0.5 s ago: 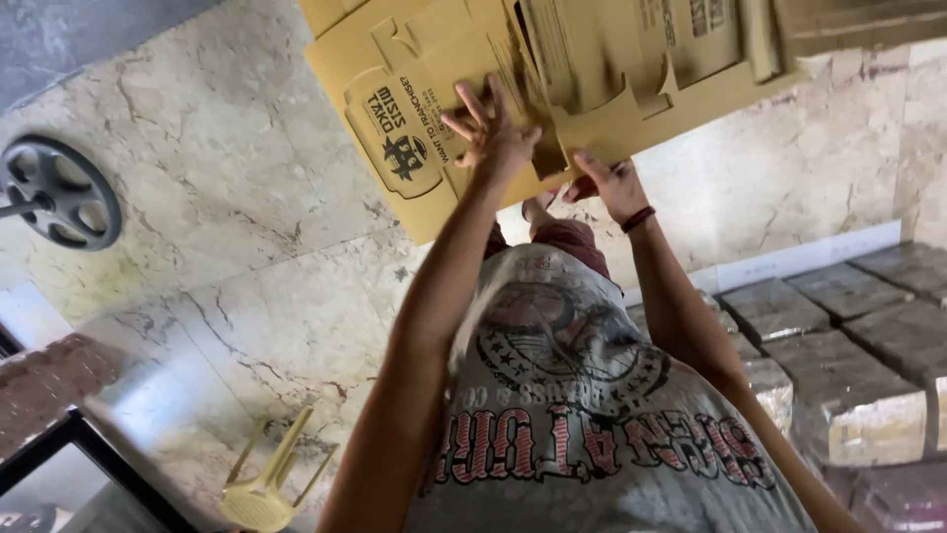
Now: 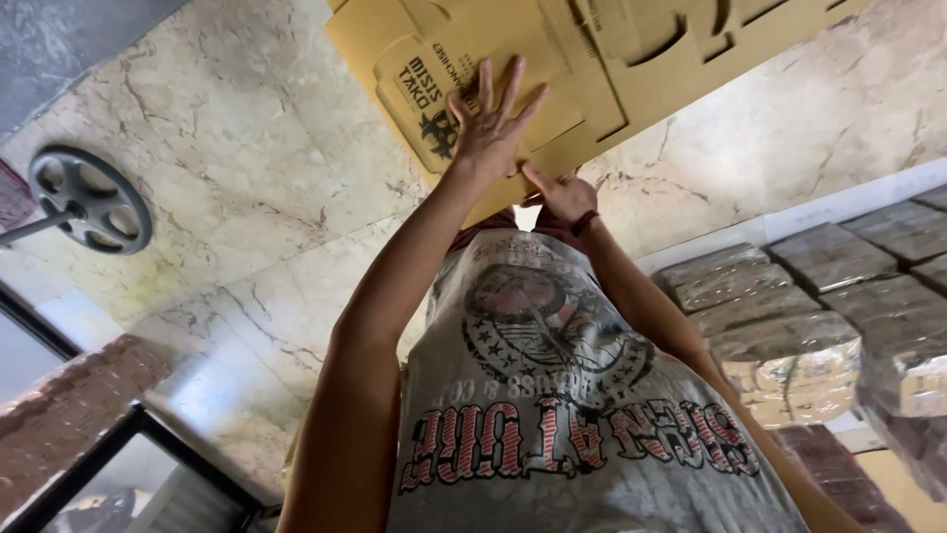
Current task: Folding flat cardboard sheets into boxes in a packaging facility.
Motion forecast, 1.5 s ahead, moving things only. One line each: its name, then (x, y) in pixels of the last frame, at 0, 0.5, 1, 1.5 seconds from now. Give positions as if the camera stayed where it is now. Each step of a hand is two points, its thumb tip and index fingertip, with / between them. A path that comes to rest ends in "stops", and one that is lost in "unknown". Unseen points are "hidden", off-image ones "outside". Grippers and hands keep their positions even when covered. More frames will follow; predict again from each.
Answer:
brown printed die-cut cardboard sheets: (570, 74) (551, 83) (542, 73) (537, 74)
left hand: (500, 151)/(547, 84) (491, 138)/(554, 91) (467, 131)/(536, 98) (471, 133)/(539, 96)
right hand: (530, 175)/(526, 181) (531, 174)/(529, 176) (533, 159)/(533, 151) (541, 164)/(542, 158)

